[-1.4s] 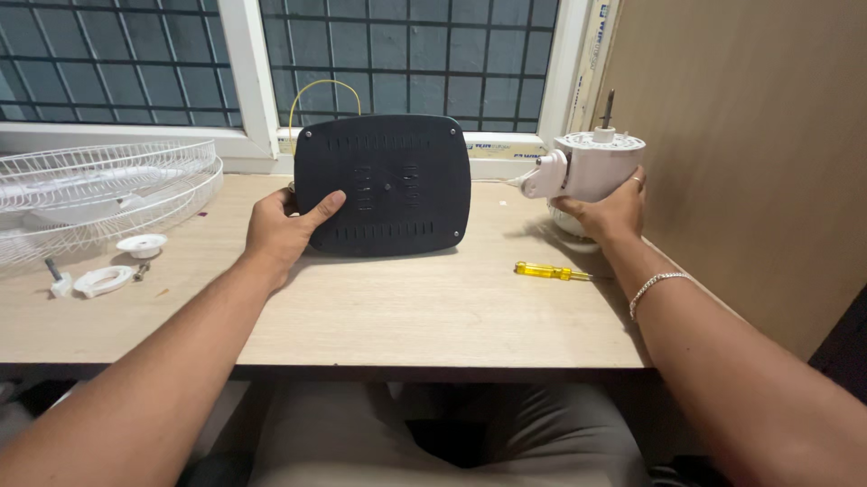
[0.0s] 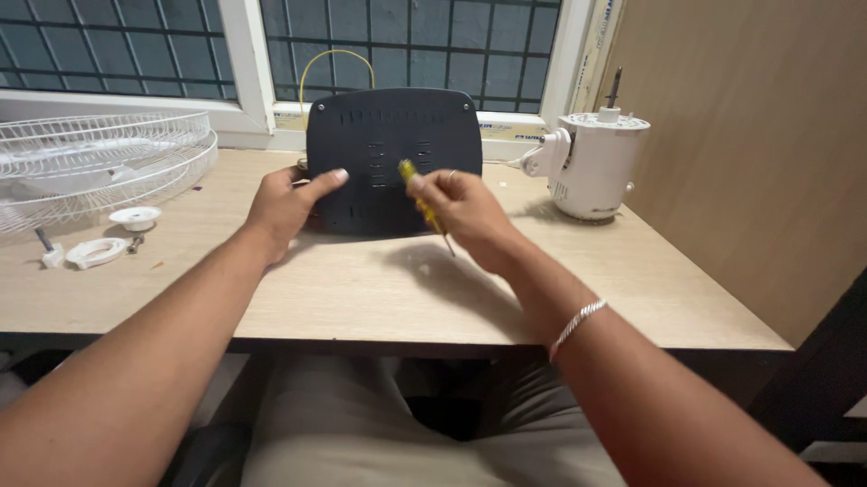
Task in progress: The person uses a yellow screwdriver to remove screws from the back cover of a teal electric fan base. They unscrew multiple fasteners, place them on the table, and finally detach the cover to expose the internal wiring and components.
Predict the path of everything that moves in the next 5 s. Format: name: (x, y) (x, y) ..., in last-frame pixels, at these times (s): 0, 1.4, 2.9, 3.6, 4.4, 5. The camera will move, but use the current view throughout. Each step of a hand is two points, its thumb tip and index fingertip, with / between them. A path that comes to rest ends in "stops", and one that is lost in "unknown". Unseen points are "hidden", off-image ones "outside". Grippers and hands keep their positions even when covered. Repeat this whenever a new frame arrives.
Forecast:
teal fan base with black back cover: (393, 160) (378, 145) (366, 138) (379, 142) stops
yellow screwdriver: (425, 206) (444, 210) (409, 219) (411, 218) (409, 218) (423, 217)
left hand: (341, 176)/(339, 179) (364, 185)/(334, 162) (369, 193)/(367, 180) (377, 190)/(362, 172) (380, 185)/(365, 171) (385, 186)/(367, 172)
right hand: (413, 183)/(409, 200) (464, 179)/(469, 200) (412, 214)/(419, 230) (412, 213)/(424, 223) (410, 216)/(418, 216) (412, 216)/(433, 198)

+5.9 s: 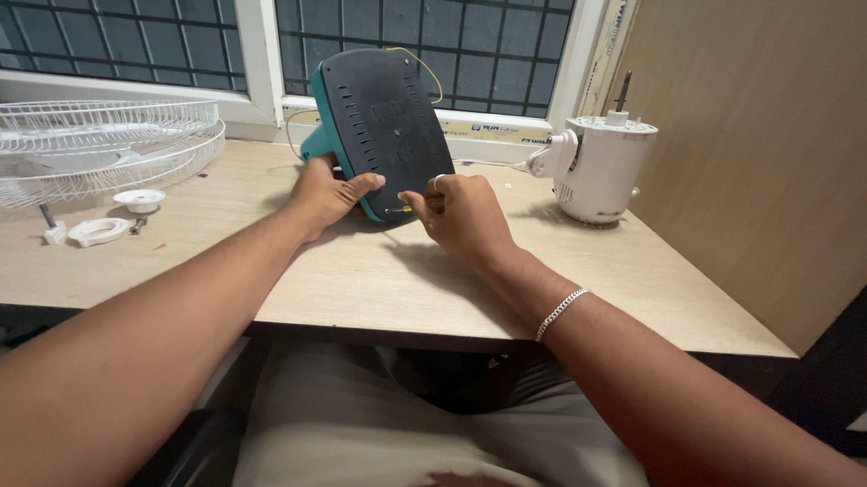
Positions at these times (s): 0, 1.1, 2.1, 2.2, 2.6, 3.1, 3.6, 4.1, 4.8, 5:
yellow screwdriver: (409, 208) (418, 204) (418, 193) (419, 192) (419, 189) (419, 185) stops
right hand: (403, 200)/(431, 214) (407, 216)/(415, 197) (413, 202)/(417, 176) (409, 199)/(420, 171) (405, 199)/(422, 166) (410, 190)/(418, 170) (418, 188)/(412, 157) (420, 178)/(422, 142) (432, 176)/(433, 140) (433, 176)/(423, 147)

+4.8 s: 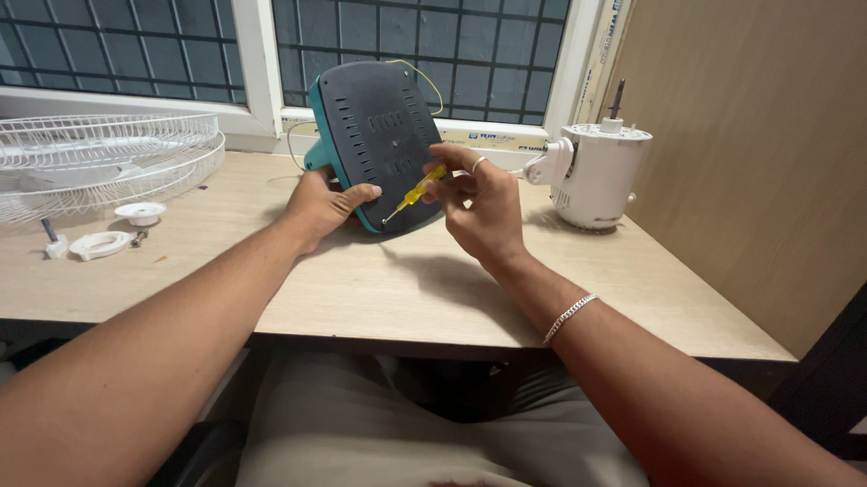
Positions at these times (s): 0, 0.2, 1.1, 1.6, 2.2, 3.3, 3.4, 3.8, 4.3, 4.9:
yellow screwdriver: (416, 192) (415, 193) (414, 192) (415, 194) (416, 197) (419, 199) (420, 198) (442, 182) (449, 214) (457, 201)
left hand: (380, 188)/(361, 176) (381, 188)/(364, 175) (378, 187)/(361, 175) (378, 187)/(360, 177) (379, 189)/(360, 178) (378, 187)/(363, 177) (378, 188)/(365, 176) (382, 189)/(369, 178) (374, 183)/(341, 156) (363, 209)/(381, 200)
right hand: (430, 187)/(431, 152) (431, 187)/(422, 158) (409, 195)/(414, 167) (424, 193)/(418, 165) (418, 195)/(422, 158) (417, 205)/(415, 178) (417, 204)/(417, 174) (441, 203)/(431, 194) (433, 221)/(465, 193) (434, 210)/(459, 194)

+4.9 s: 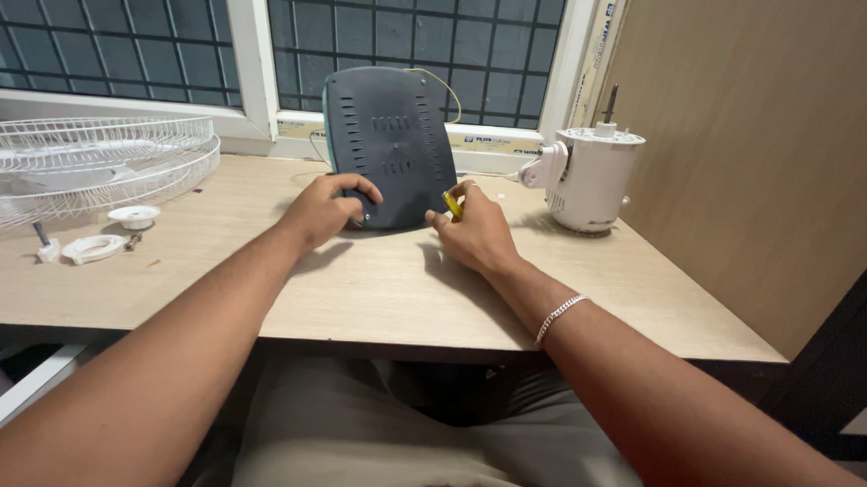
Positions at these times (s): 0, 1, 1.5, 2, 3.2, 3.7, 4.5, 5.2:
yellow screwdriver: (452, 206) (413, 193) (412, 195) (407, 194) (400, 199) (402, 197) (404, 196) (410, 199)
left hand: (359, 214)/(377, 204) (381, 225)/(379, 210) (380, 227)/(377, 214) (382, 227)/(376, 216) (379, 231)/(380, 216) (382, 230)/(377, 219) stops
right hand: (430, 215)/(454, 198) (417, 188)/(418, 188) (410, 195)/(417, 187) (405, 199)/(409, 176) (407, 198)/(396, 172) (409, 195)/(412, 163) (411, 193)/(409, 163) (418, 196)/(412, 168)

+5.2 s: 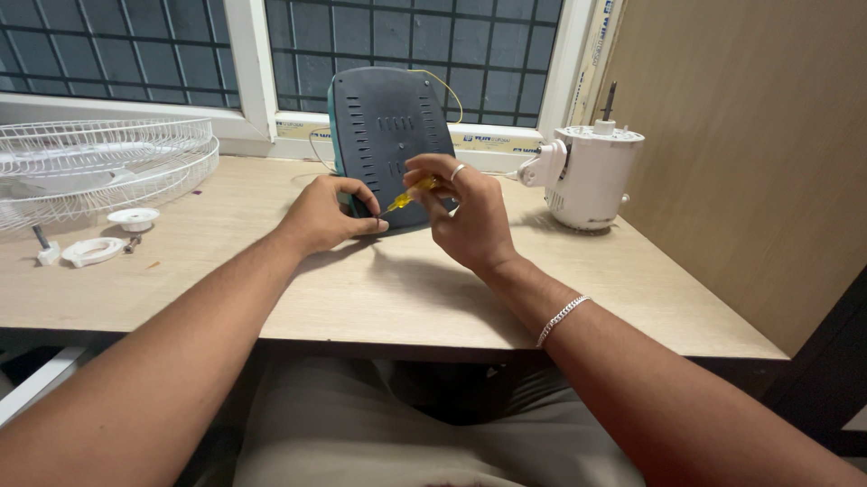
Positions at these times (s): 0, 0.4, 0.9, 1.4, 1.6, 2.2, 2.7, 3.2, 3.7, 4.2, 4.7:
yellow screwdriver: (408, 196) (440, 215) (428, 232) (452, 269) (437, 258) (437, 258) (437, 258) (437, 258) hidden hidden hidden
small silver screw: (379, 218) (382, 217) (377, 197) (387, 198) (391, 198) (403, 199) (406, 203) (405, 211) (382, 234) hidden hidden
left hand: (384, 230)/(372, 219) (379, 228)/(379, 215) (385, 208)/(366, 196) (377, 171)/(357, 186) (397, 189)/(381, 208) (404, 188)/(413, 208) (404, 208)/(401, 202) (403, 217)/(399, 213) (376, 242)/(379, 234) (152, 231)/(151, 223) (126, 259)/(112, 245)
right hand: (416, 193)/(410, 165) (430, 168)/(433, 160) (395, 215)/(410, 206) (402, 234)/(412, 230) (398, 221)/(405, 207) (411, 202)/(412, 202) (412, 207)/(409, 202) (419, 214)/(432, 214) (390, 247)/(399, 243) (295, 268)/(303, 263) (284, 256)/(298, 254)

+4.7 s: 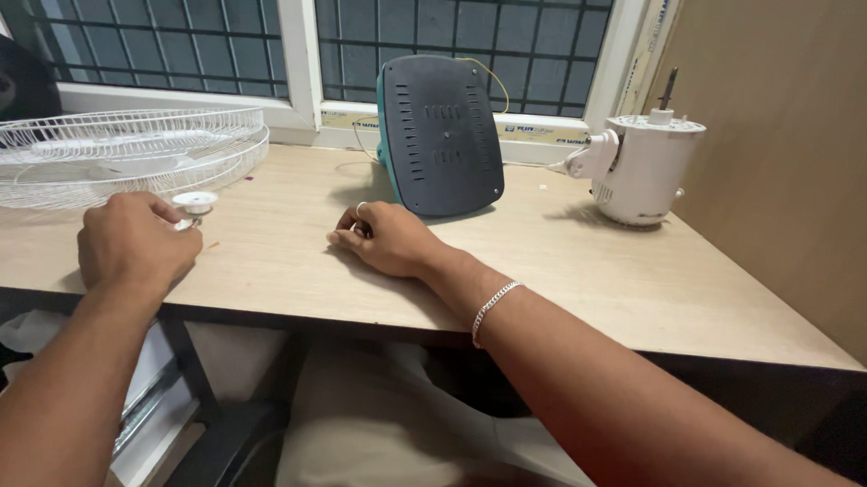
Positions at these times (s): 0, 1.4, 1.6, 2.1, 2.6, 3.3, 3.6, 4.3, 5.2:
yellow screwdriver: hidden hidden hidden (474, 153) (497, 191) (500, 187) (500, 185) (495, 184) (450, 176)
left hand: (189, 237)/(177, 224) (184, 209)/(187, 196) (277, 197)/(277, 184) (407, 130)/(371, 150) (437, 195)/(399, 171) (416, 171)/(394, 158) (372, 129)/(364, 139) (407, 170)/(396, 164) (399, 157)/(402, 170)
right hand: (329, 238)/(342, 237) (330, 240)/(344, 242) (343, 203)/(352, 205) (453, 161)/(469, 154) (489, 205)/(499, 190) (492, 199)/(506, 182) (490, 195)/(509, 178) (485, 184)/(495, 183) (455, 158)/(458, 169)

